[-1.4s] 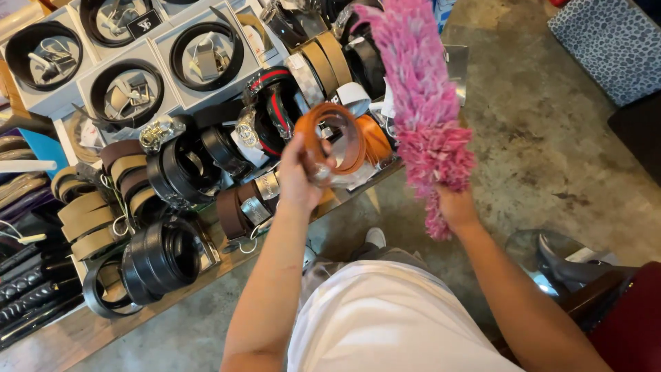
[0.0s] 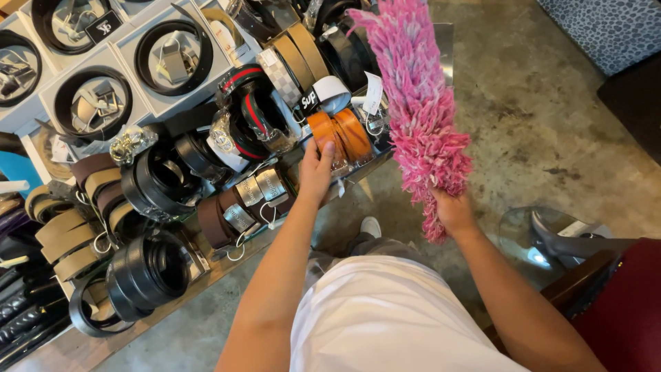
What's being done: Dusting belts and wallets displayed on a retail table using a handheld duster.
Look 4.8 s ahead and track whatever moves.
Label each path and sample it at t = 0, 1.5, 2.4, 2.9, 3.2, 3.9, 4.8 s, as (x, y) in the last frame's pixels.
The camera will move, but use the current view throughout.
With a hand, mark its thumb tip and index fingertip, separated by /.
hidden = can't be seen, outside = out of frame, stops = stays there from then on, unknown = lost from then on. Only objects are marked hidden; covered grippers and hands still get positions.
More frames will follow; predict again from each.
pink fluffy duster: (421, 109) (447, 117) (428, 148) (394, 132) (379, 146) (414, 87) (437, 96)
coiled orange belt: (325, 136) (346, 178) stops
coiled orange belt: (352, 134) (352, 134) (334, 137) (348, 134) (346, 127) (342, 99) (353, 120)
left hand: (331, 144)/(332, 139) (351, 138)/(358, 134) (304, 115)/(311, 113) (322, 111)/(335, 106) (346, 131)/(344, 106) (309, 104)/(316, 90) (338, 115)/(344, 104)
right hand: (431, 187)/(431, 173) (445, 186)/(451, 170) (436, 189)/(434, 177) (419, 205)/(420, 185) (428, 198)/(432, 176) (437, 174)/(439, 157) (438, 178)/(442, 162)

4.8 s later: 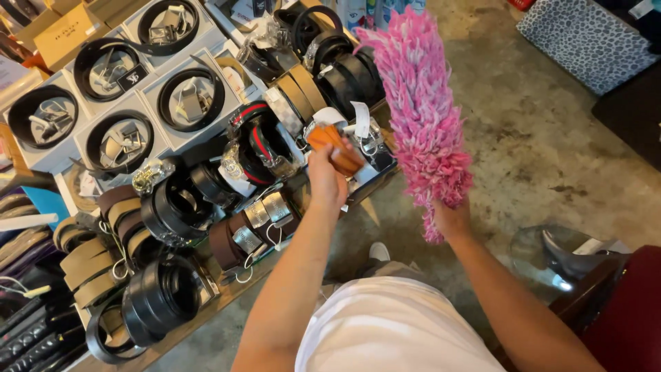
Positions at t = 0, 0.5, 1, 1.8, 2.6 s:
pink fluffy duster: (421, 119) (433, 119) (428, 124) (449, 150) (400, 122)
coiled orange belt: (336, 149) (351, 158) (349, 151) (362, 173) (362, 173)
coiled black belt with white tag: (370, 143) (370, 143) (370, 143) hidden (338, 125)
left hand: (328, 144)/(333, 134) (351, 153)/(352, 146) (359, 160)/(345, 154) (362, 165)/(377, 156) (329, 154)/(326, 126)
right hand: (432, 195)/(434, 180) (438, 198)/(445, 181) (435, 205)/(434, 196) (446, 217)/(456, 204) (432, 201)/(432, 184)

